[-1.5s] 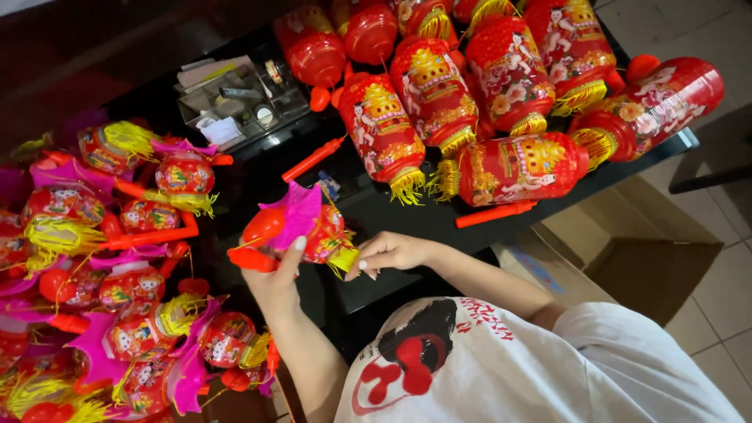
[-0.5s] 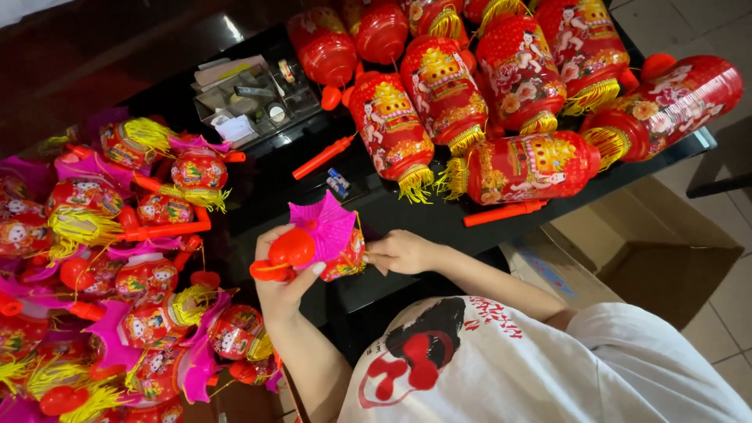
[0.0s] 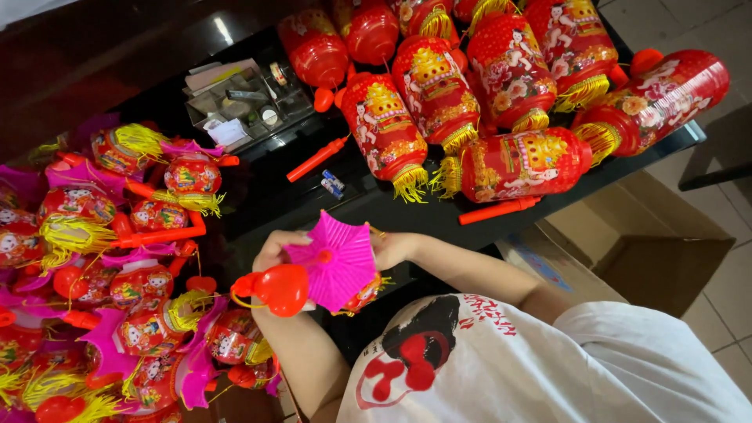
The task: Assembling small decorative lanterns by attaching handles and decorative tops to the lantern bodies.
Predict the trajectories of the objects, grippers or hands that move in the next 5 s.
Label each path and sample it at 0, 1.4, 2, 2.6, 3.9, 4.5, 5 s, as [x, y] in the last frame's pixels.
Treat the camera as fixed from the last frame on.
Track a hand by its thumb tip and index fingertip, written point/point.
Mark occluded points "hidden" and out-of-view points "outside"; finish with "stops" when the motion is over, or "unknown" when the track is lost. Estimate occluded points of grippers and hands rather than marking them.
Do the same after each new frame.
small red lantern with pink roof: [338, 268] [285, 213] [307, 249] [315, 238] [327, 195] [340, 241] [306, 244]
red lantern handle stick: [247, 286] [312, 237] [309, 247] [335, 210] [372, 142] [364, 160] [359, 196]
left hand: [325, 303]/[306, 244] [334, 235]/[265, 230] [334, 258]/[281, 209] [343, 260]/[261, 224] [329, 272]/[328, 257] [306, 289]/[272, 227] [297, 261]/[284, 231]
right hand: [358, 282]/[332, 256] [302, 248]/[317, 236] [315, 258]/[312, 230] [326, 224]/[310, 202] [377, 99]/[338, 121] [370, 129]/[338, 127] [358, 175]/[332, 184]

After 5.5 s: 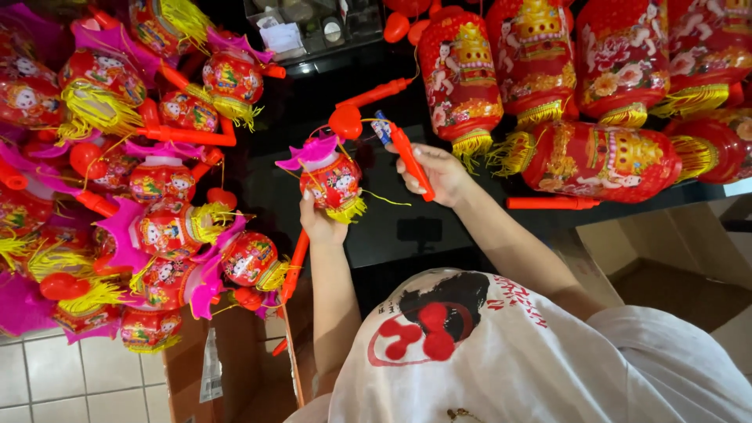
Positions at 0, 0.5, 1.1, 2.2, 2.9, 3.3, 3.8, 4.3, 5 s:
small red lantern with pink roof: [330, 179] [329, 176] [331, 178] [333, 177] [335, 177] [337, 180] [326, 181] [282, 202] [282, 202]
red lantern handle stick: [411, 162] [407, 158] [406, 156] [410, 157] [407, 156] [410, 153] [395, 146] [395, 149] [388, 146]
left hand: [305, 189]/[319, 166] [303, 186]/[320, 166] [306, 187]/[321, 167] [310, 187]/[324, 164] [310, 186]/[324, 165] [316, 185]/[329, 166] [341, 178]/[311, 171] [400, 180]/[377, 163] [369, 142]/[370, 119]
right hand: [414, 152]/[399, 147] [408, 158]/[399, 146] [409, 156]/[398, 146] [412, 156]/[400, 160] [411, 157]/[398, 165] [412, 154]/[399, 159] [400, 164]/[395, 138] [400, 166]/[401, 138] [416, 154]/[407, 159]

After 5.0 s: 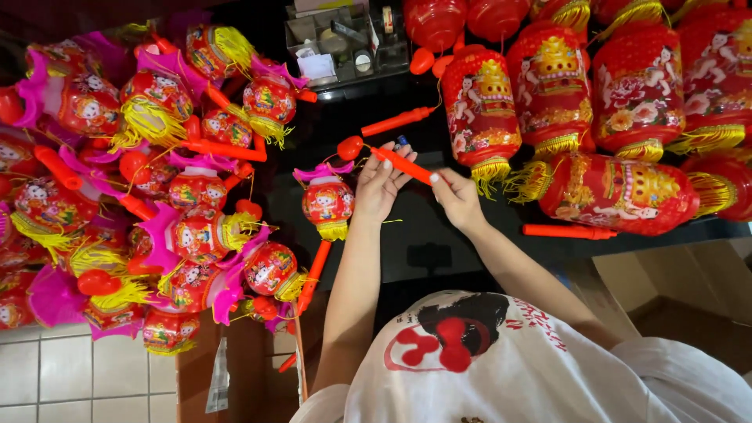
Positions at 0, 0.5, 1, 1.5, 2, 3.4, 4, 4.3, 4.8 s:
red lantern handle stick: [408, 167] [410, 171] [405, 169] [401, 168] [401, 169] [365, 165] [381, 166] [387, 166] [394, 169]
blue and white battery: [403, 142] [403, 142] [403, 142] [403, 142] [403, 142] [403, 142] [405, 146] [405, 145] [418, 150]
left hand: [390, 162]/[392, 141] [387, 167]/[386, 151] [386, 165]/[383, 151] [382, 165]/[380, 151] [382, 165]/[379, 149] [364, 163]/[355, 162] [367, 157]/[377, 164] [374, 157]/[382, 165] [380, 158]/[385, 167]
right hand: [435, 176]/[425, 180] [436, 184]/[436, 170] [440, 174]/[434, 166] [440, 173]/[429, 163] [436, 175]/[427, 171] [400, 175]/[404, 168] [402, 157]/[413, 148] [403, 158]/[411, 147] [433, 157]/[425, 139]

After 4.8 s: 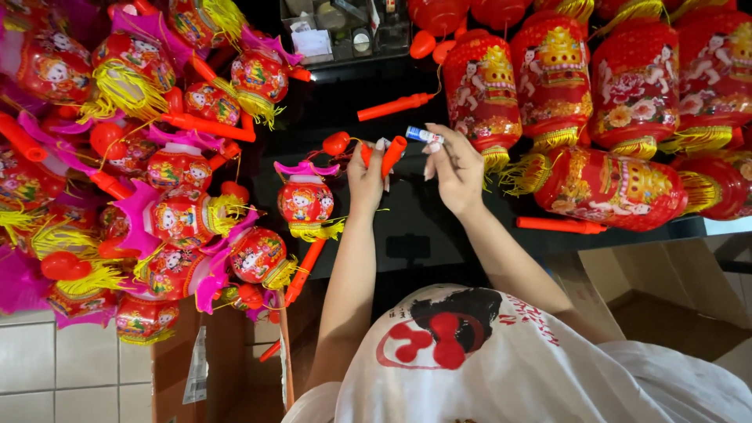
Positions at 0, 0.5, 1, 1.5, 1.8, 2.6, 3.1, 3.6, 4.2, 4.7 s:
red lantern handle stick: [392, 156] [400, 170] [375, 159] [375, 157] [377, 158] [390, 164] [406, 170] [395, 163] [411, 171] [400, 165]
blue and white battery: [423, 136] [392, 149] [399, 136] [405, 122] [395, 132] [403, 152] hidden hidden hidden hidden
blue and white battery: hidden hidden hidden hidden hidden [427, 149] [435, 147] [409, 153] [403, 142] hidden
left hand: [378, 144]/[383, 154] [391, 151]/[388, 162] [366, 142]/[372, 152] [365, 144]/[365, 156] [367, 141]/[372, 151] [378, 144]/[380, 156] [394, 149]/[389, 162] [380, 143]/[382, 155] [370, 139]/[379, 129] [382, 147]/[382, 134]
right hand: [437, 144]/[430, 126] [412, 156]/[407, 151] [390, 159]/[387, 148] [412, 120]/[415, 102] [401, 134]/[405, 113] [408, 159]/[406, 147] [426, 157]/[422, 154] [394, 174]/[393, 125] [405, 172]/[401, 161] [396, 172]/[395, 156]

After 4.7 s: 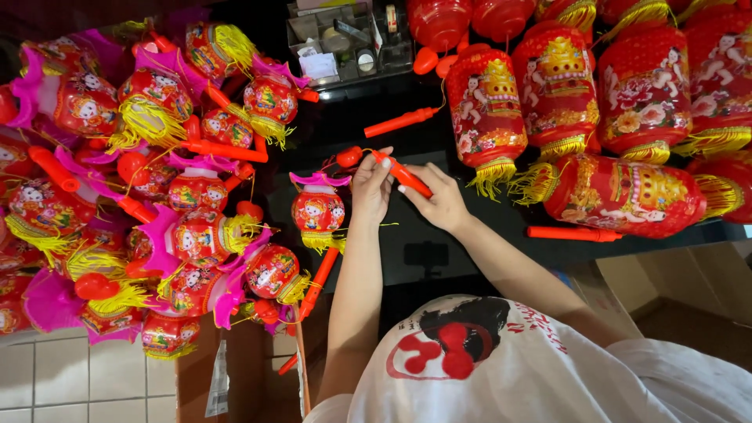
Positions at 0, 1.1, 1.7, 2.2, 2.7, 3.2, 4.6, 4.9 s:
left hand: [389, 161]/[389, 148] [389, 163]/[381, 154] [393, 168]/[390, 150] [394, 166]/[392, 151] [397, 168]/[390, 146] [404, 166]/[392, 144] [396, 175]/[394, 154] [399, 176]/[396, 154]

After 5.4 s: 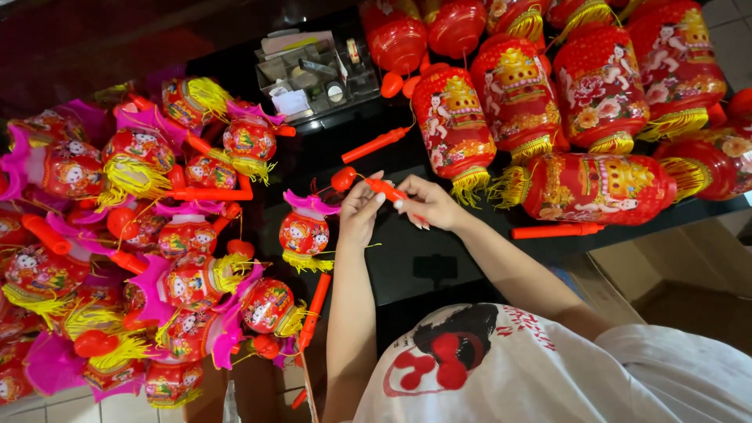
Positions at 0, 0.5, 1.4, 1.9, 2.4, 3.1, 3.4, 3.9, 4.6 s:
small red lantern with pink roof: [304, 231] [304, 231] [304, 231] [304, 231] [304, 231] [304, 231] [305, 210] [316, 206] [414, 276]
red lantern handle stick: [397, 197] [391, 194] [392, 193] [394, 195] [390, 192] [408, 208] [405, 205] [415, 212] [442, 231]
left hand: [383, 196]/[378, 173] [382, 191]/[376, 174] [383, 192]/[375, 173] [385, 194]/[377, 174] [383, 193]/[377, 174] [388, 204]/[384, 179] [390, 196]/[385, 175] [399, 211]/[399, 184] [425, 298]/[380, 222]
right hand: [397, 203]/[396, 200] [396, 210]/[395, 193] [393, 210]/[392, 195] [395, 213]/[395, 193] [397, 203]/[393, 199] [404, 197]/[398, 210] [401, 204]/[399, 186] [416, 201]/[406, 214] [449, 232]/[430, 234]

